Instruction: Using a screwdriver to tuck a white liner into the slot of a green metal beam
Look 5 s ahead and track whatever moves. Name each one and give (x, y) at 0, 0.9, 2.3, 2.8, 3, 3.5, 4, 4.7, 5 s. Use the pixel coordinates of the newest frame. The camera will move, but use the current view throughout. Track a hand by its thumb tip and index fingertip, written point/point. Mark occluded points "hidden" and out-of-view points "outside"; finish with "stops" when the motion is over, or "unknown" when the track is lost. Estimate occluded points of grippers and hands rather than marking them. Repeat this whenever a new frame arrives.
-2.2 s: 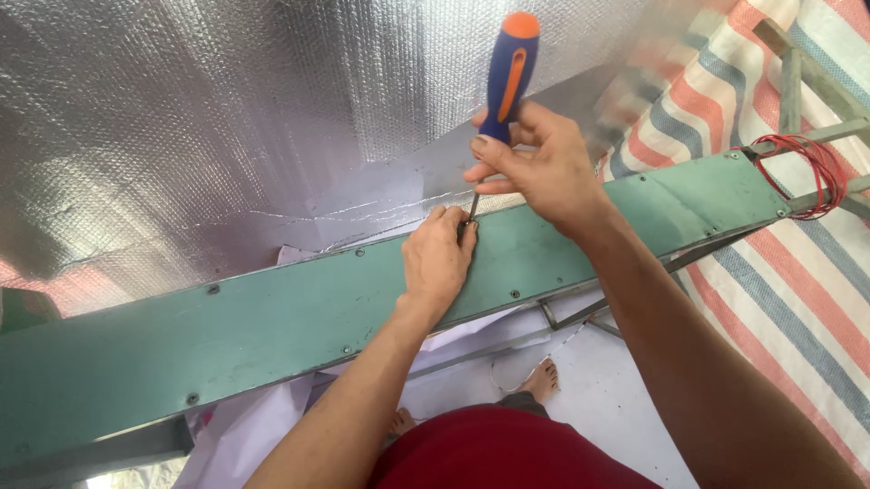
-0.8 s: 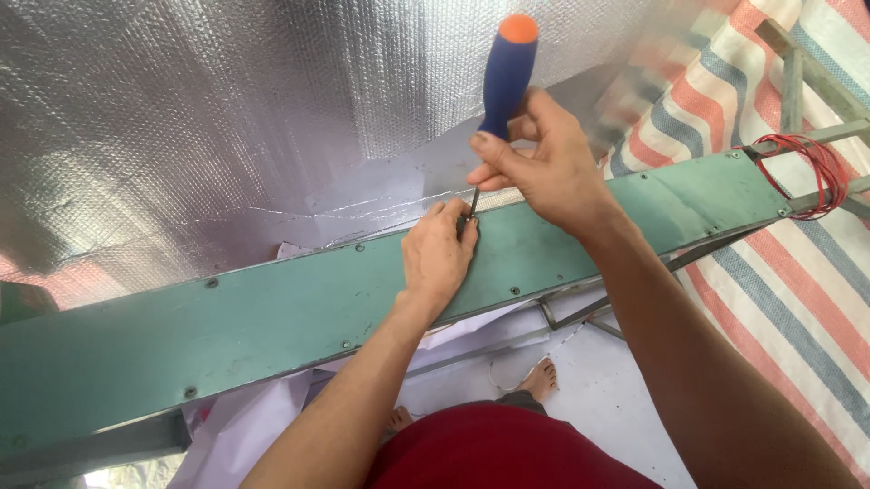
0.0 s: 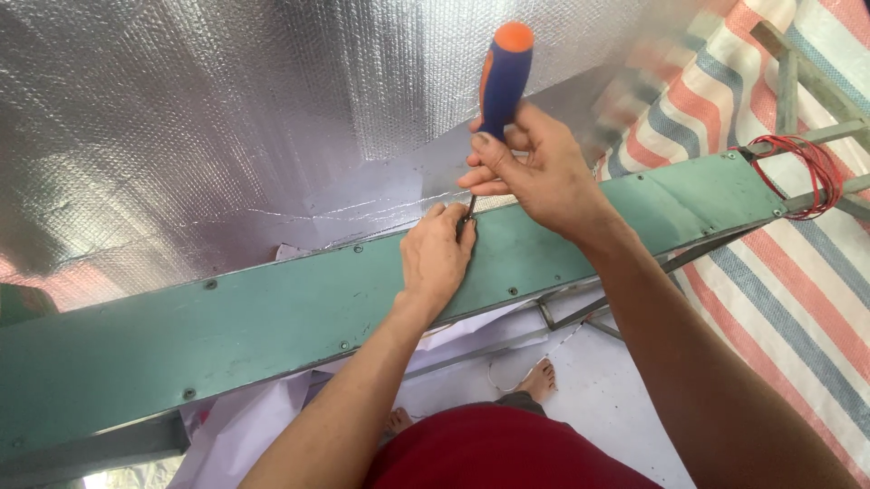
blue and orange screwdriver: (499, 99) (488, 102) (511, 101) (506, 100) (501, 93) (507, 107) (547, 116) (546, 109) (562, 118)
right hand: (480, 134)/(487, 122) (469, 145)/(474, 117) (479, 141)/(489, 117) (481, 143)/(498, 110) (487, 146)/(482, 114) (471, 142)/(490, 115) (484, 134)/(496, 148) (486, 142)/(502, 130) (517, 153)/(516, 130)

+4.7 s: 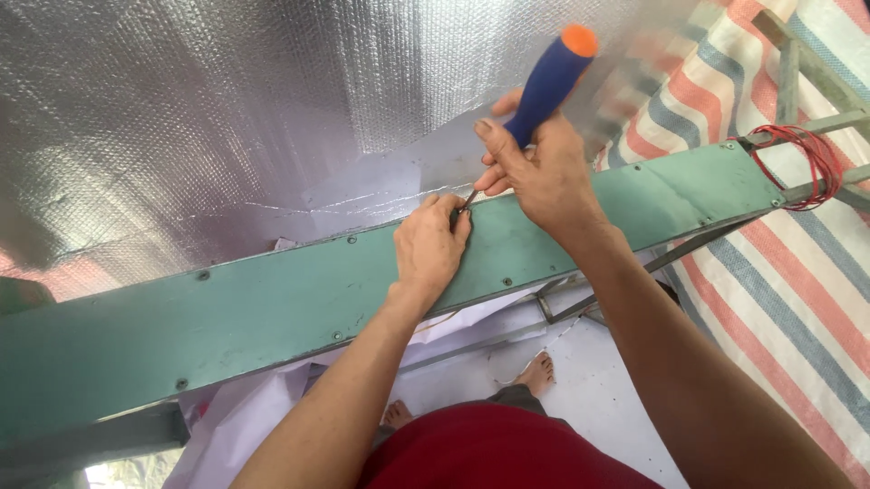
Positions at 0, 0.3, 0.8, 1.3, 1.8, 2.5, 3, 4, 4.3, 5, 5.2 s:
blue and orange screwdriver: (540, 99) (555, 108) (565, 213) (550, 242) (547, 247) stops
left hand: (462, 217)/(459, 210) (464, 220)/(461, 211) (465, 215)/(441, 213) (461, 209)/(439, 220) (463, 212)/(440, 220) (464, 220)/(444, 217) (462, 216)/(447, 217) (447, 212)/(443, 219) (450, 213)/(445, 220) stops
right hand: (480, 133)/(496, 121) (511, 143)/(509, 120) (566, 226)/(580, 213) (547, 266)/(563, 257) (548, 269)/(562, 264) stops

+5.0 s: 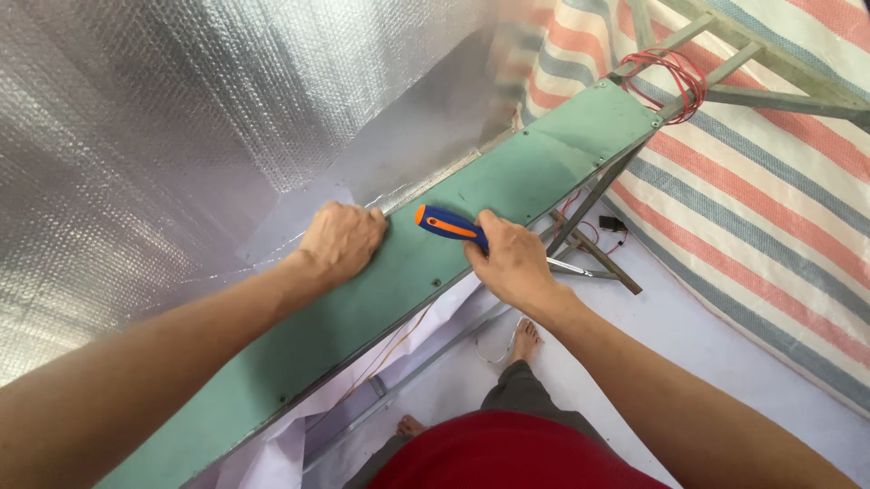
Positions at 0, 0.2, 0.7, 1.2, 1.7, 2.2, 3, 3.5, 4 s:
left hand: (362, 226)/(362, 228) (369, 227)/(365, 231) (382, 219)/(368, 237) (375, 222)/(364, 230) (383, 228)/(360, 234) (380, 225)/(363, 234) (383, 225)/(360, 229) (379, 227)/(372, 228) (381, 225)/(379, 223)

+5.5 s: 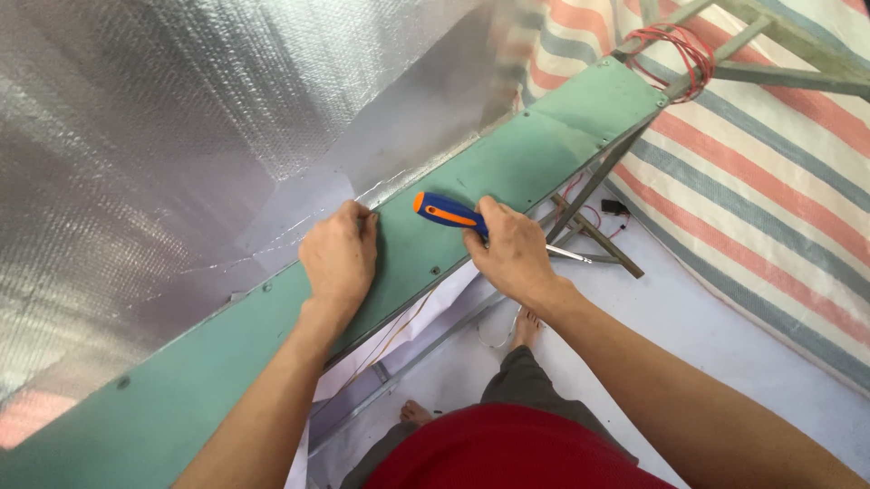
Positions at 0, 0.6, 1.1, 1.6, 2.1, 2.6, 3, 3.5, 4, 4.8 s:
left hand: (370, 223)/(364, 222) (378, 221)/(365, 218) (371, 217)/(363, 220) (379, 219)/(366, 221) (376, 217)/(365, 223) (382, 214)/(364, 217) (380, 215)/(364, 222) (382, 213)/(361, 216) (380, 206)/(364, 218) (374, 208)/(368, 220)

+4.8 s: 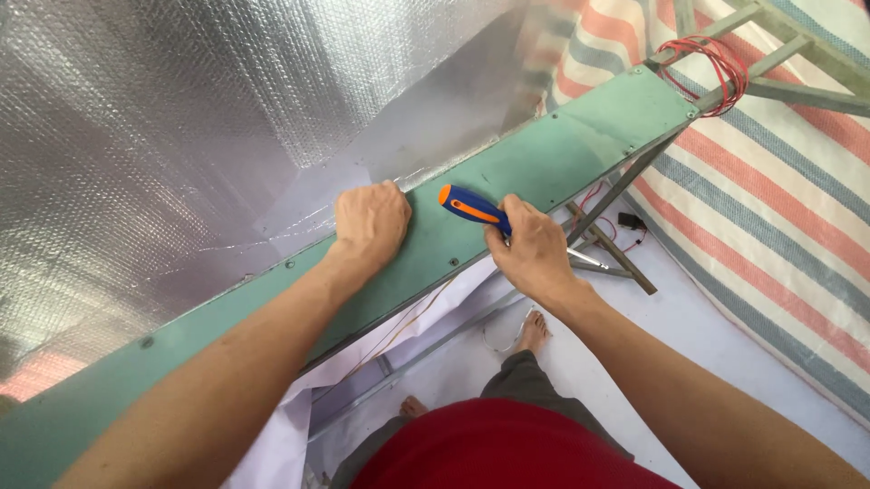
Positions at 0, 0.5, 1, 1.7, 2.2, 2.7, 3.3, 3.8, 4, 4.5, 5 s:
blue and orange screwdriver: (483, 211) (481, 214) (482, 211) (484, 216) (483, 211) (485, 204) (472, 194) (488, 223) (497, 221) (484, 247) (491, 248)
right hand: (489, 232)/(501, 222) (488, 233)/(501, 223) (491, 231)/(503, 221) (490, 235)/(504, 226) (489, 230)/(504, 222) (490, 221)/(507, 220) (460, 215)/(475, 206) (478, 237)/(489, 199) (485, 231)/(497, 196) (473, 266)/(504, 204) (480, 280)/(505, 209)

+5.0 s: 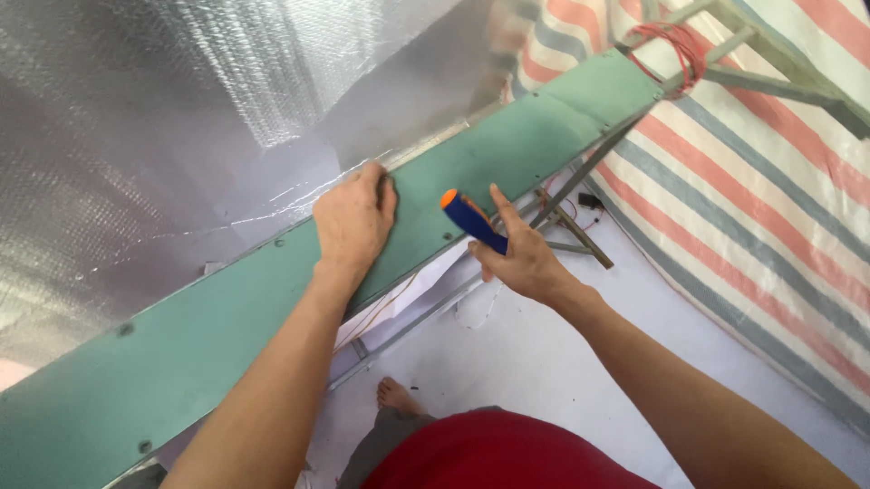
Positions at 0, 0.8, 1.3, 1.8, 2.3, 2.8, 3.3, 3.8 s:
blue and orange screwdriver: (477, 225) (585, 347) (540, 399) (465, 320) (360, 310) (365, 311) (379, 307) (388, 352)
small black hand tool: (381, 190) (268, 233) (293, 228) (314, 245) (237, 287) (239, 287) (243, 288) (246, 265)
left hand: (387, 183)/(380, 181) (287, 230)/(276, 213) (305, 220)/(297, 209) (313, 239)/(304, 220) (238, 282)/(230, 269) (243, 279)/(241, 275) (256, 278)/(251, 268) (258, 258)/(252, 248)
right hand: (468, 257)/(489, 187) (570, 371)/(580, 375) (537, 422)/(538, 411) (457, 352)/(450, 311) (347, 334)/(361, 270) (342, 337)/(364, 270) (367, 328)/(388, 263) (384, 373)/(401, 301)

